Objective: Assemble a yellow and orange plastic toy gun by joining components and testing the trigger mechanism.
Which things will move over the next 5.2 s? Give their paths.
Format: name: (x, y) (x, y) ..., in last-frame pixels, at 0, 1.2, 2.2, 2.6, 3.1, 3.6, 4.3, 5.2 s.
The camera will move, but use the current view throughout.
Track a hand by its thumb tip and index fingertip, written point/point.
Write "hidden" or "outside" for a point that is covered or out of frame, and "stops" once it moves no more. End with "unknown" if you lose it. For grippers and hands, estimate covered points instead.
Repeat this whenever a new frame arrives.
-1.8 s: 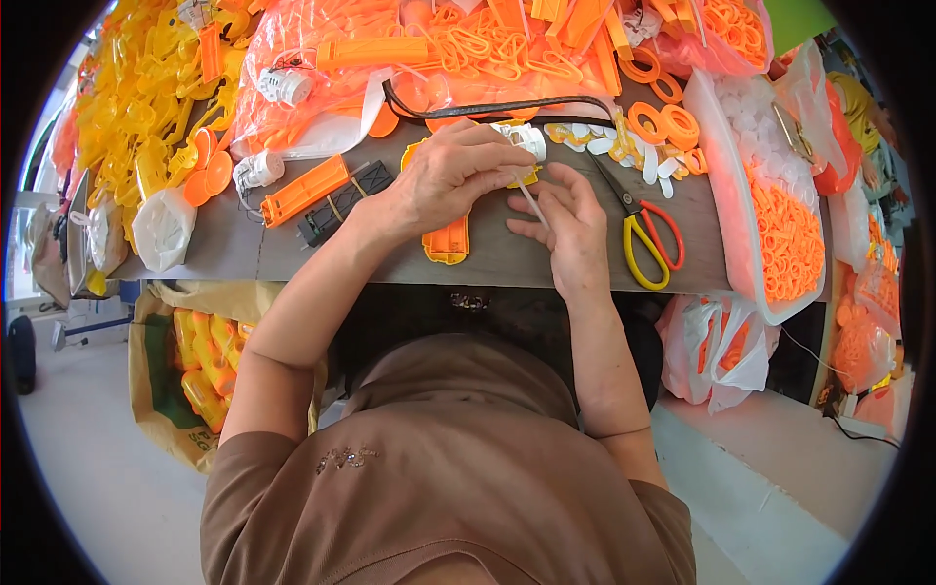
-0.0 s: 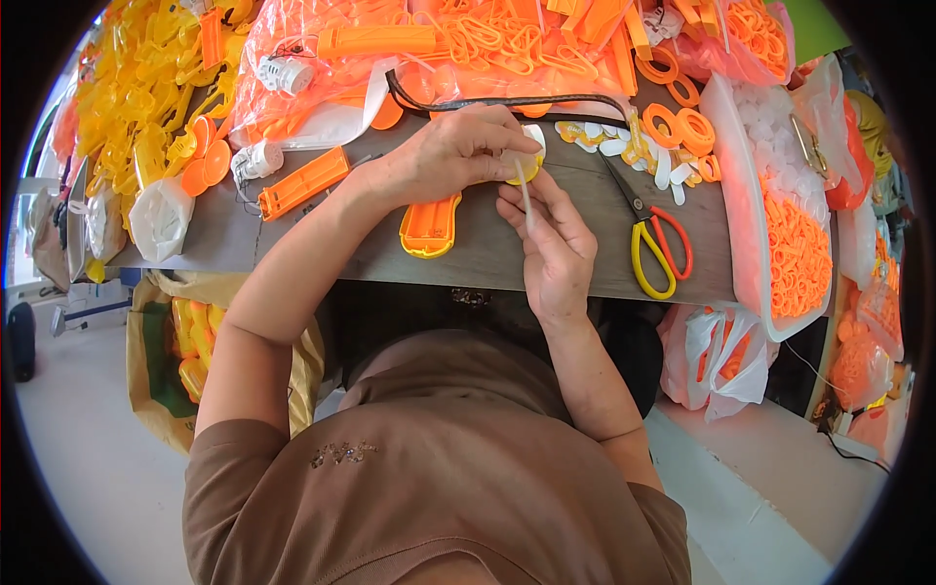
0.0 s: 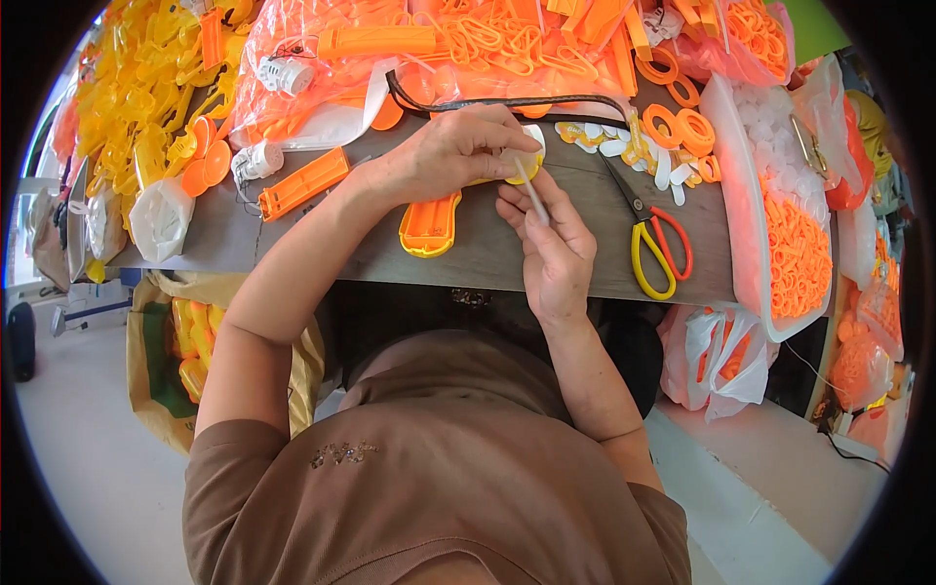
yellow toy gun body with orange battery holder and white motor: (446, 192) (441, 183) (444, 191) (441, 194) (445, 193) (455, 180) (451, 185) (427, 167)
left hand: (518, 169)/(535, 150) (503, 159)/(525, 140) (507, 150)/(528, 140) (508, 156)/(527, 145) (502, 194)/(533, 175) (498, 184)/(534, 164) (460, 220)/(474, 183) (516, 220)/(521, 205)
right hand: (534, 212)/(530, 168) (518, 216)/(524, 158) (514, 216)/(525, 156) (515, 219)/(523, 158) (530, 202)/(520, 175) (602, 214)/(609, 177) (776, 203)/(776, 204) (527, 222)/(522, 197)

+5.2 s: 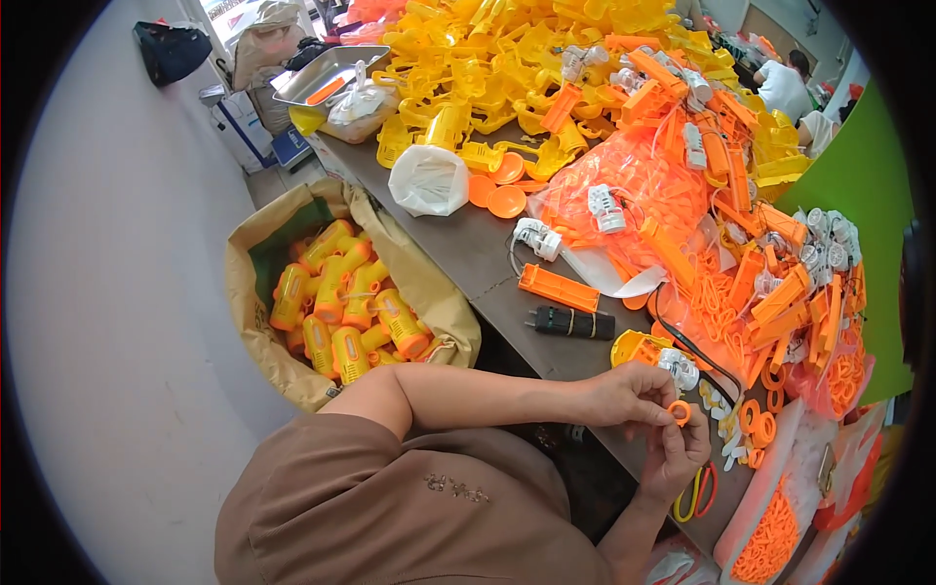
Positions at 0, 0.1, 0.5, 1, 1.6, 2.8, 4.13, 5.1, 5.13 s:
orange ring trigger: (679, 412) (673, 410) (634, 424) (648, 392) (641, 386) stops
black battery pack with rubber bands: (572, 323) (572, 323) (572, 323) (572, 323) (572, 323) (589, 280) (648, 293) (575, 345) (575, 345)
left hand: (670, 420)/(673, 414) (663, 418)/(663, 412) (623, 428)/(613, 419) (617, 397)/(650, 358) (617, 396)/(651, 374) (581, 315)/(589, 279) (641, 323)/(650, 293) (544, 350)/(561, 329) (551, 346)/(567, 326)
right hand: (672, 425)/(680, 411) (665, 427)/(677, 414) (624, 441)/(633, 431) (640, 405)/(647, 400) (635, 397)/(643, 396) (584, 418)/(613, 388) (577, 406)/(602, 382) (594, 409)/(623, 392) (596, 409)/(624, 392)

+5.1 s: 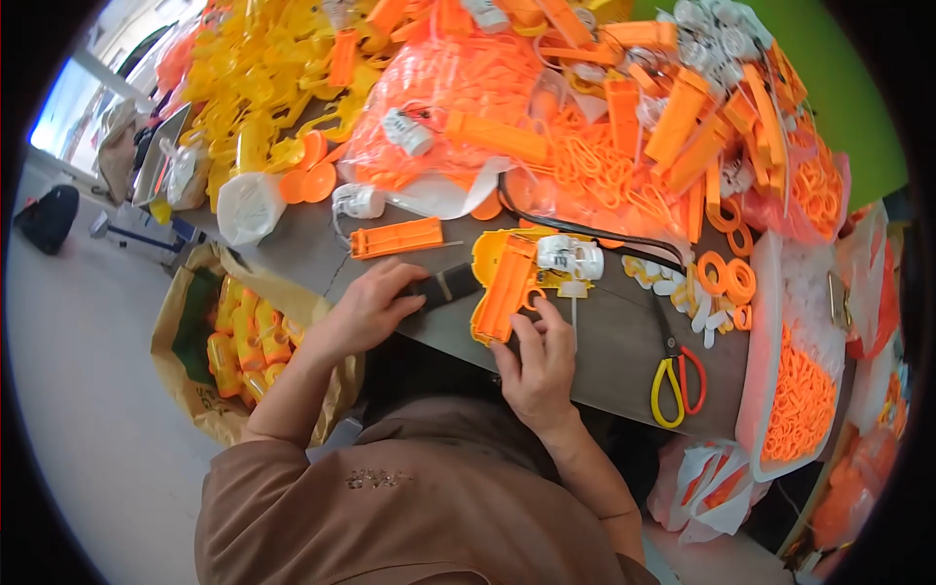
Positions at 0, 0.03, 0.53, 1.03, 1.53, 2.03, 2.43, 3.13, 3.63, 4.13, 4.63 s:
yellow toy gun body with orange battery holder and white motor: (519, 273) (519, 273) (519, 273) (519, 273) (519, 273) (519, 273) (519, 273) (519, 273) (519, 273) (509, 310) (510, 312)
black battery pack with rubber bands: (443, 287) (441, 287) (412, 289) stops
yellow vented toy gun half shell: hidden hidden (341, 108) (341, 108) (352, 102) (298, 109) (283, 144) (498, 334) (537, 274) (542, 286) (544, 288)
left hand: (413, 308)/(421, 278) (419, 301)/(425, 272) (324, 210)/(318, 196) (333, 117)/(333, 103) (331, 126)/(337, 106) (279, 112)/(298, 110) (260, 164)/(308, 146) (463, 367)/(486, 287) (516, 302)/(523, 231) (513, 310)/(527, 243) (517, 309)/(531, 247)
right hand: (499, 344)/(516, 316) (503, 343)/(518, 316) (522, 337)/(534, 316) (553, 327)/(561, 309) (552, 330)/(558, 315) (553, 330)/(559, 316) (534, 329)/(539, 301) (545, 364)/(538, 348) (620, 286)/(613, 270) (626, 319)/(613, 299) (623, 322)/(608, 299)

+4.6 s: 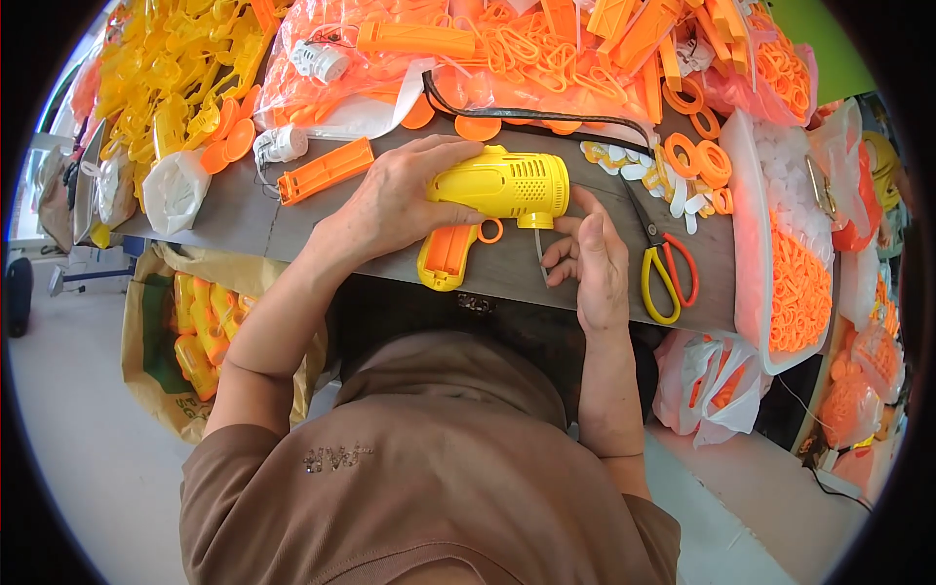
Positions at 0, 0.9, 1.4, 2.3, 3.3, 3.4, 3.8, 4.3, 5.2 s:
yellow toy gun body with orange battery holder and white motor: (465, 221) (466, 221) (471, 260) (463, 316) (451, 309) (450, 313) (449, 317) (439, 313) (434, 320)
orange ring trigger: (490, 230) (488, 231) (484, 283) hidden hidden hidden hidden hidden hidden
yellow vented toy gun half shell: (499, 186) (499, 188) (495, 236) (409, 331) (402, 331) (401, 337) (398, 342) (392, 338) (388, 349)
left hand: (473, 217)/(477, 147) (469, 222)/(476, 146) (457, 289)/(487, 175) (409, 386)/(431, 284) (420, 356)/(418, 264) (422, 357)/(417, 267) (414, 378)/(416, 261) (414, 368)/(417, 267) (412, 361)/(411, 264)
right hand: (598, 211)/(574, 193) (534, 209)/(556, 182) (532, 275)/(586, 205) (506, 328)/(488, 257) (452, 388)/(476, 293) (453, 377)/(474, 306) (450, 368)/(469, 303) (455, 389)/(473, 277) (441, 422)/(444, 245)

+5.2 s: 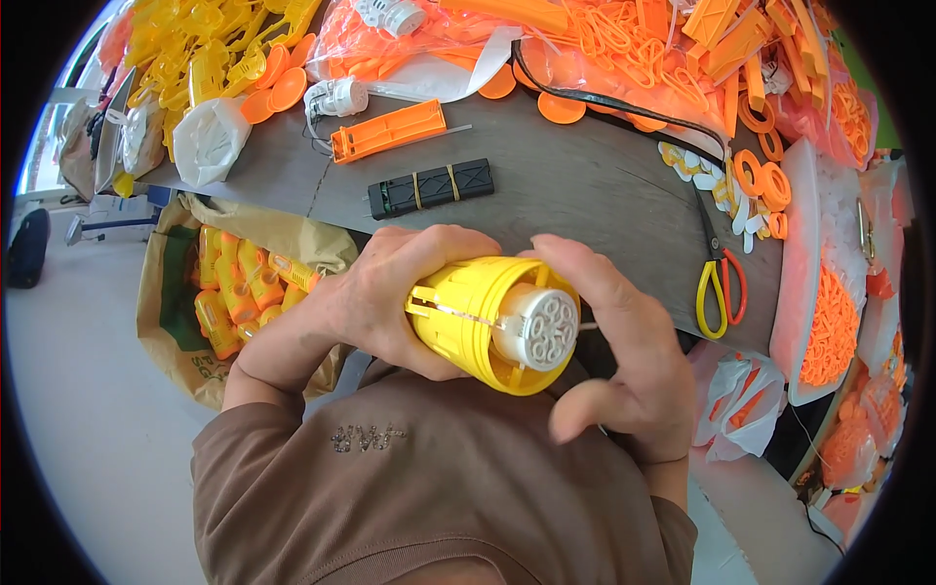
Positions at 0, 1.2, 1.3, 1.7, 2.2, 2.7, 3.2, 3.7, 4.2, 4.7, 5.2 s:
yellow toy gun body with orange battery holder and white motor: (515, 313) (510, 316) (510, 317) (507, 278) (516, 281) (538, 292) (534, 284) (543, 274) (556, 306) (530, 349) (524, 356)
yellow vented toy gun half shell: (458, 339) (465, 339) (465, 341) (486, 325) (503, 325) (518, 342) (510, 332) (514, 314) (540, 357) (495, 391) (484, 401)
left hand: (474, 351)/(493, 248) (480, 363)/(499, 267) (480, 362)/(499, 268) (471, 353)/(485, 240) (465, 325)/(470, 243) (487, 322)/(486, 215) (364, 243)/(481, 194) (392, 180)/(485, 175) (529, 351)/(543, 215) (513, 365)/(510, 327) (493, 368)/(479, 340)
right hand: (515, 427)/(548, 236) (495, 418)/(539, 246) (489, 408)/(540, 247) (508, 379)/(573, 229) (538, 388)/(599, 245) (532, 379)/(634, 271) (515, 377)/(650, 292) (509, 365)/(645, 288) (534, 382)/(634, 286) (536, 412)/(560, 307) (528, 420)/(538, 306)

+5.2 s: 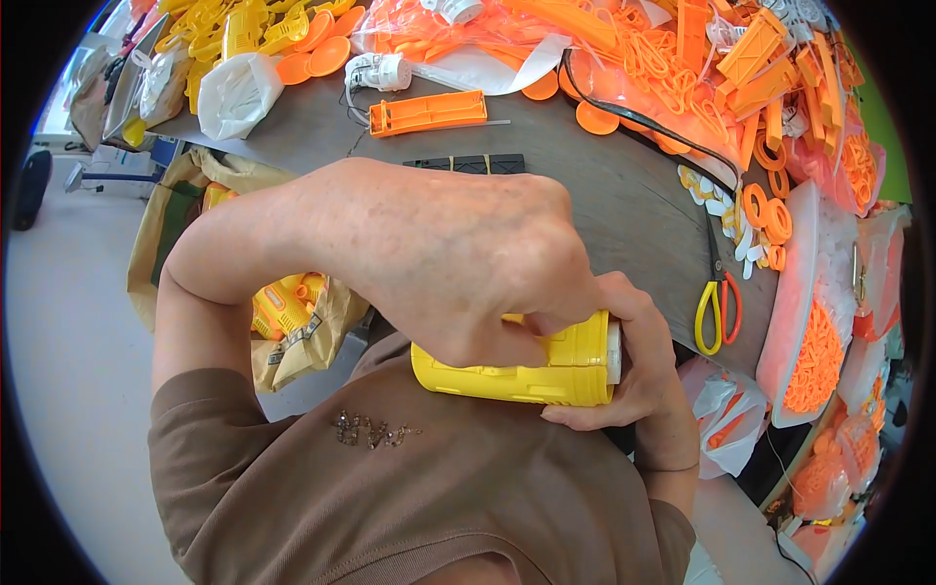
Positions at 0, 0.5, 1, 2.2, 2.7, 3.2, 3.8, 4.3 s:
yellow toy gun body with orange battery holder and white motor: (553, 342) (545, 316) (540, 333) (552, 327) (567, 296) (561, 217) (461, 175) (459, 156)
orange ring trigger: hidden hidden hidden hidden hidden (566, 259) (481, 185) (489, 135)
yellow vented toy gun half shell: (509, 383) (513, 361) (537, 384) (532, 365) (551, 340) (519, 205) (382, 138) (402, 113)
left hand: (525, 350)/(520, 319) (535, 322)/(556, 305) (507, 342)/(536, 304) (499, 389)/(563, 274) (524, 338)/(570, 246) (511, 274)/(550, 170) (387, 239)/(468, 120) (411, 172)/(436, 98)
right hand: (540, 410)/(572, 296) (538, 397)/(573, 285) (526, 394)/(599, 308) (533, 384)/(595, 279) (547, 368)/(612, 249) (555, 213)/(576, 121) (526, 295)/(543, 212) (565, 210)/(548, 181)

